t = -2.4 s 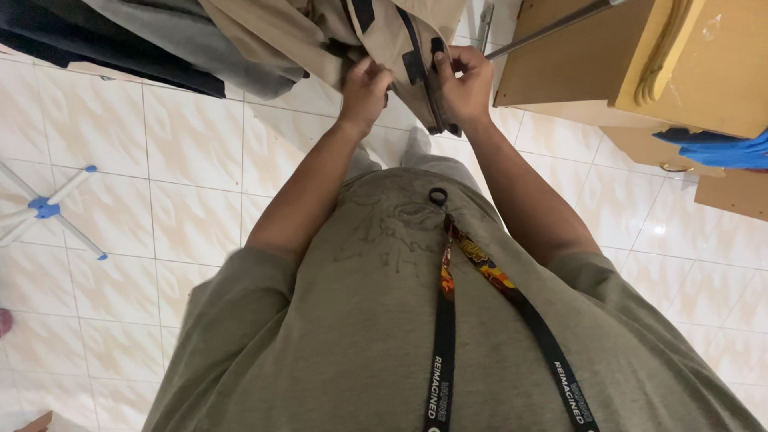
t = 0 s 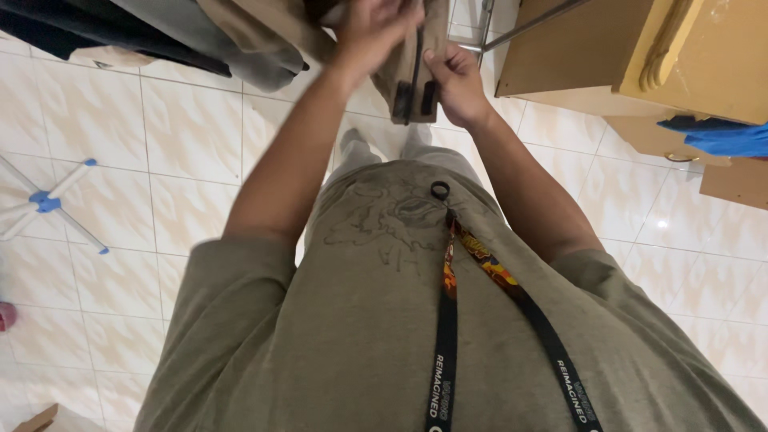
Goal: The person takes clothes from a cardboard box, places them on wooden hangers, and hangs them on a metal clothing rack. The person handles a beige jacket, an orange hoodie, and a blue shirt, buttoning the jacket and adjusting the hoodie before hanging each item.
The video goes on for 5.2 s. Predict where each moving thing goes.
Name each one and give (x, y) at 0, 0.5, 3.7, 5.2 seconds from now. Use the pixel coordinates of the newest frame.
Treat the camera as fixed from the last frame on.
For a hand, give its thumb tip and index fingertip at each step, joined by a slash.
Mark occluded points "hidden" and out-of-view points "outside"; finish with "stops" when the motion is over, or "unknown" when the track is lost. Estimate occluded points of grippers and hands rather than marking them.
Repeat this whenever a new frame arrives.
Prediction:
beige jacket: (354, 36) (355, 22) outside outside
left hand: (419, 23)/outside (414, 56)/(409, 55) (227, 41)/(194, 24) (638, 248)/(683, 224)

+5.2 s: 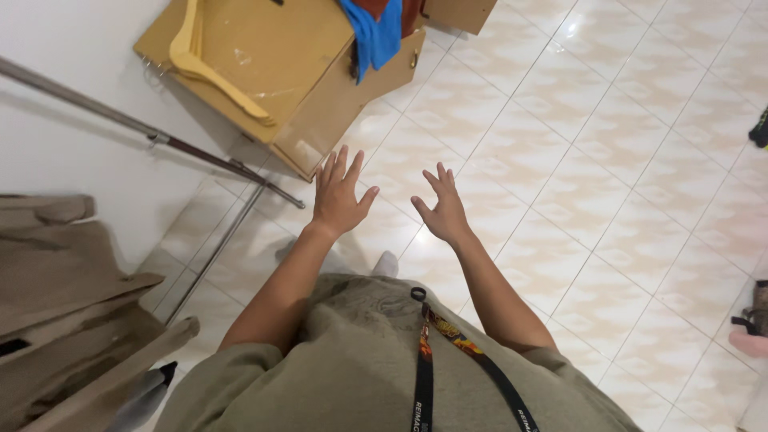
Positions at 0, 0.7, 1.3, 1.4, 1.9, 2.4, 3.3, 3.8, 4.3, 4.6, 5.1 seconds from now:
orange hoodie: (394, 10) (394, 10) outside outside outside outside (320, 11) (315, 37) (321, 96) (302, 113) (287, 208)
left hand: (375, 190)/(360, 152) (404, 35)/outside outside outside outside outside outside (280, 52)/(259, 39) (308, 104)/(286, 94) (309, 118)/(261, 111) (267, 188)/(238, 208)
right hand: (412, 202)/(423, 173) (428, 75)/(435, 53) outside outside outside outside outside outside (284, 24)/(286, 60) (224, 46)/(223, 91) (320, 142)/(297, 147)

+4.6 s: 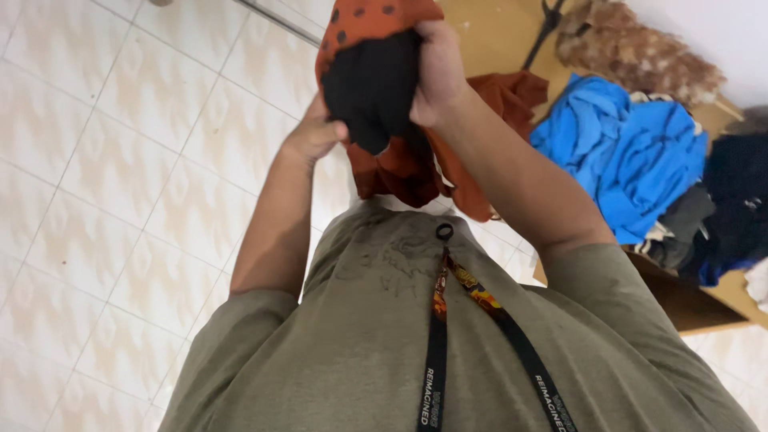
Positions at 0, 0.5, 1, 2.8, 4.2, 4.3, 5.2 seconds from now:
orange hoodie: (396, 108) (284, 85) (305, 80) (314, 109) (299, 128) (301, 129) (224, 181)
wooden hanger: (423, 19) (423, 19) (423, 19) (423, 19) outside outside (333, 25)
left hand: (351, 118)/(361, 60) (263, 74)/(243, 40) (257, 39)/(231, 14) (153, 124)/(172, 115) (268, 121)/(265, 122) (259, 120)/(251, 118) (168, 137)/(156, 133)
right hand: (407, 8)/(357, 11) (340, 132)/(330, 106) (366, 57)/(354, 59) unknown

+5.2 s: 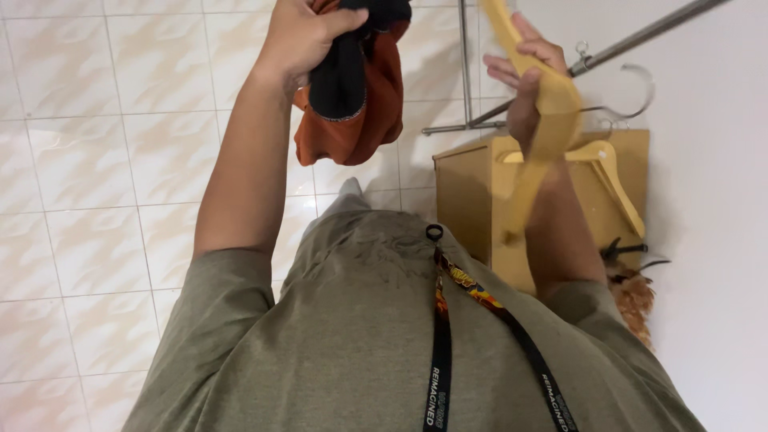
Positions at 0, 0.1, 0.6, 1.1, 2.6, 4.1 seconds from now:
orange hoodie: (354, 86) (337, 78) (290, 67) (250, 89) (323, 78) (312, 71)
wooden hanger: (554, 108) (543, 112) (341, 36) outside outside outside
left hand: (359, 14)/(354, 0) outside (302, 5)/outside (197, 45)/(167, 14) (157, 43)/(161, 38) (132, 28)/(136, 52)
right hand: (533, 72)/(520, 50) (510, 77)/(494, 58) (324, 23)/(317, 10) outside outside outside

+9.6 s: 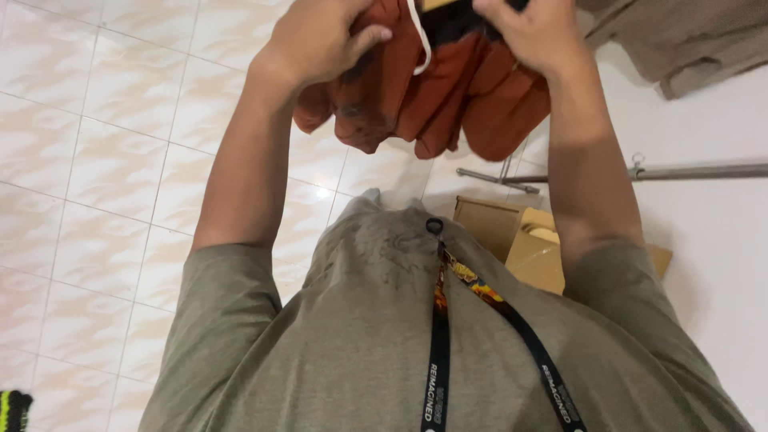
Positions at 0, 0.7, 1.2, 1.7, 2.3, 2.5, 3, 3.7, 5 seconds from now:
orange hoodie: (420, 84) (465, 53) (534, 42) outside outside outside outside outside (597, 27)
left hand: (385, 32)/(374, 8) outside outside outside outside outside outside outside (516, 20)/(522, 16)

